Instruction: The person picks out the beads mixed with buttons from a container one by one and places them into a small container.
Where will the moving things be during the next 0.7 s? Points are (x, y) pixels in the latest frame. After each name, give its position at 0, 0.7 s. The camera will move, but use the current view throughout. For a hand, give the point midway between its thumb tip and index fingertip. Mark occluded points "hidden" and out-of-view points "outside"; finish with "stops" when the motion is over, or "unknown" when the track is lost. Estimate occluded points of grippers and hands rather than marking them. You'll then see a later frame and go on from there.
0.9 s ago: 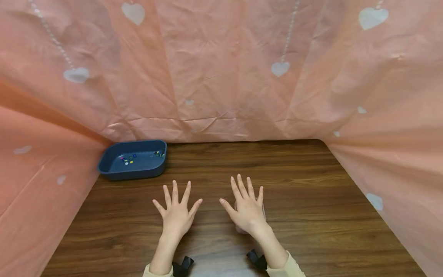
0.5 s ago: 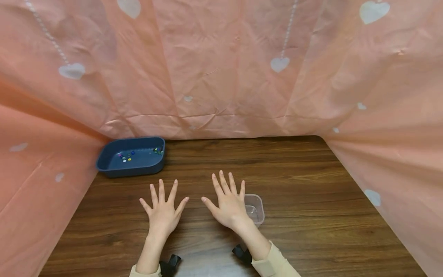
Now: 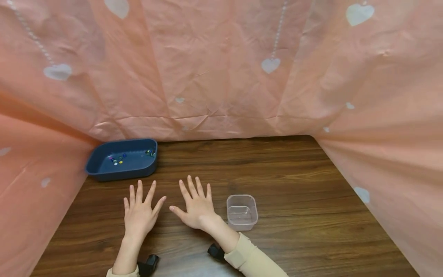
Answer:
left hand: (164, 189) (139, 184)

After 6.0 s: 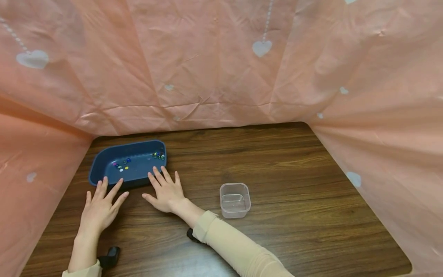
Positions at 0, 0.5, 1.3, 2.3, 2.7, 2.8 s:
blue plastic tray: (128, 164) (131, 167) (137, 173) (145, 181) (148, 184) (149, 185)
dark blue glass bead: (129, 160) (131, 163) (137, 168) (145, 175) (147, 178) (148, 178)
left hand: (129, 186) (133, 190) (139, 199) unknown

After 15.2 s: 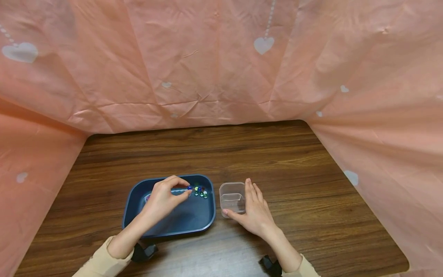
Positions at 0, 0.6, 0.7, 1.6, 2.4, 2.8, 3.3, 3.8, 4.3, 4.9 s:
dark blue glass bead: (190, 189) (197, 187) (200, 187) (210, 188) (226, 186) (230, 185) (235, 185) (236, 184) (240, 200) (240, 200)
left hand: (195, 191) (201, 191) (204, 190) (215, 190) (231, 190) (234, 189) stops

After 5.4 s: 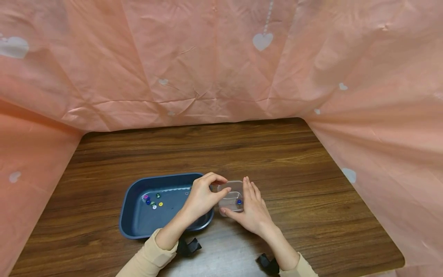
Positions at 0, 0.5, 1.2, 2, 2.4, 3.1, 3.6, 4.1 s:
left hand: (233, 186) (229, 187) (226, 187) (217, 188) (211, 188) (207, 190) (200, 190) (191, 189)

